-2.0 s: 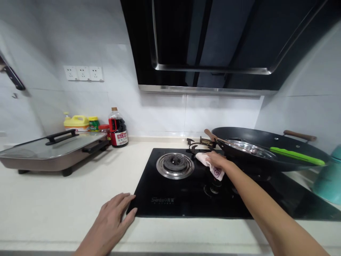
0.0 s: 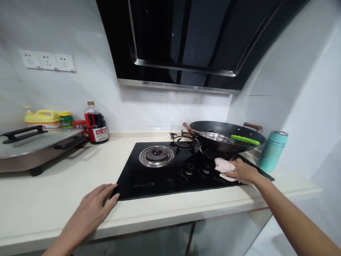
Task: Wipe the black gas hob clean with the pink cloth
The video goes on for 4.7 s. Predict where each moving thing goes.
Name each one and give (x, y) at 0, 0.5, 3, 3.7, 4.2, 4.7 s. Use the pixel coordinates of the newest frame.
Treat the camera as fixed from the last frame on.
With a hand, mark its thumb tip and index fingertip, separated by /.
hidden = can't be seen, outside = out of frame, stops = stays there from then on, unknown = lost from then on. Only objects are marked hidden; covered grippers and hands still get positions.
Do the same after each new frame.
pink cloth: (225, 169) (220, 170) (163, 193) (123, 210) (86, 227) (112, 227)
left hand: (117, 195)/(117, 186) (118, 194)/(119, 186) (185, 212)/(178, 188) unknown
right hand: (225, 171)/(227, 163) (221, 175)/(226, 173) unknown

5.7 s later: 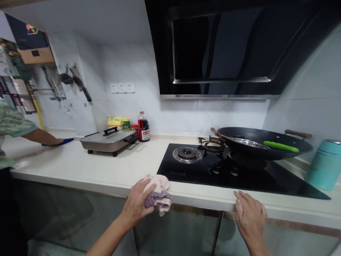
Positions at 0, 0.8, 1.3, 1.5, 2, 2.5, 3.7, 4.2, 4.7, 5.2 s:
pink cloth: (158, 193) (179, 175) (210, 181) (217, 193) (162, 185) (188, 197) (189, 194) (180, 190) (209, 194) (254, 190)
left hand: (152, 204)/(157, 188) (187, 173)/(179, 163) (221, 188)/(214, 174) (225, 202)/(223, 187) (158, 185)/(162, 175) (187, 208)/(190, 190) (187, 204)/(191, 179) (159, 170)/(161, 167) (160, 173)/(160, 171) (161, 173)/(162, 170)
right hand: (238, 202)/(236, 193) (238, 199)/(235, 193) (239, 201)/(237, 193) (239, 201)/(237, 195) (238, 202)/(235, 193) (238, 201)/(235, 193) (209, 200)/(210, 187) (173, 207)/(176, 183) (214, 197)/(211, 187) (254, 181)/(259, 179)

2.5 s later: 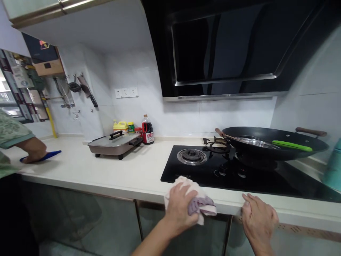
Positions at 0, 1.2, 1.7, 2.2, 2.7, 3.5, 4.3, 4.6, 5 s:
pink cloth: (194, 200) (195, 197) (185, 193) (215, 197) (264, 192) (201, 170) (227, 163) (232, 163) (237, 163)
left hand: (193, 211)/(196, 193) (193, 208)/(196, 181) (164, 173)/(166, 169) (165, 175)/(165, 173) stops
right hand: (247, 204)/(244, 196) (215, 203)/(216, 189) (179, 211)/(181, 185) (221, 201)/(217, 189) (264, 183)/(269, 181) (200, 167)/(199, 162) (229, 164)/(223, 159) (235, 163)/(232, 159) (240, 162)/(236, 158)

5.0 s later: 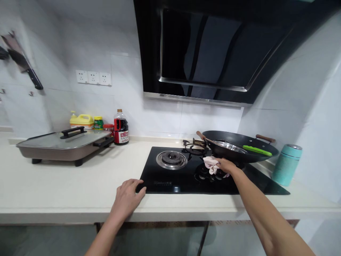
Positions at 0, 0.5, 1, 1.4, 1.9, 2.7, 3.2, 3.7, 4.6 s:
pink cloth: (213, 166) (223, 170) (261, 187) (224, 183) (183, 194) (165, 200) (235, 200) (205, 207) (187, 203)
left hand: (143, 187)/(143, 183) (143, 187)/(143, 183) (143, 186)/(143, 182) (144, 186)/(142, 181) (143, 185)/(142, 182) (143, 186)/(142, 182) (144, 185)/(142, 181) (144, 184)/(142, 180) (196, 231)/(194, 198)
right hand: (216, 165)/(212, 160) (227, 169)/(223, 166) (264, 183)/(261, 178) (226, 188)/(226, 181) (186, 197)/(181, 188) (166, 213)/(163, 202) (242, 208)/(239, 198) (206, 224)/(207, 210) (191, 228)/(190, 199)

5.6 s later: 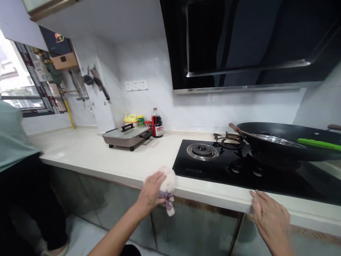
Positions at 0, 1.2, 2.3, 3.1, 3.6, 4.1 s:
pink cloth: (167, 186) (175, 189) (230, 200) (180, 174) (212, 174) (219, 164)
left hand: (162, 197)/(165, 177) (176, 203)/(175, 186) (238, 222)/(239, 195) (181, 173)/(180, 157) (222, 175)/(222, 164) (230, 166)/(223, 157)

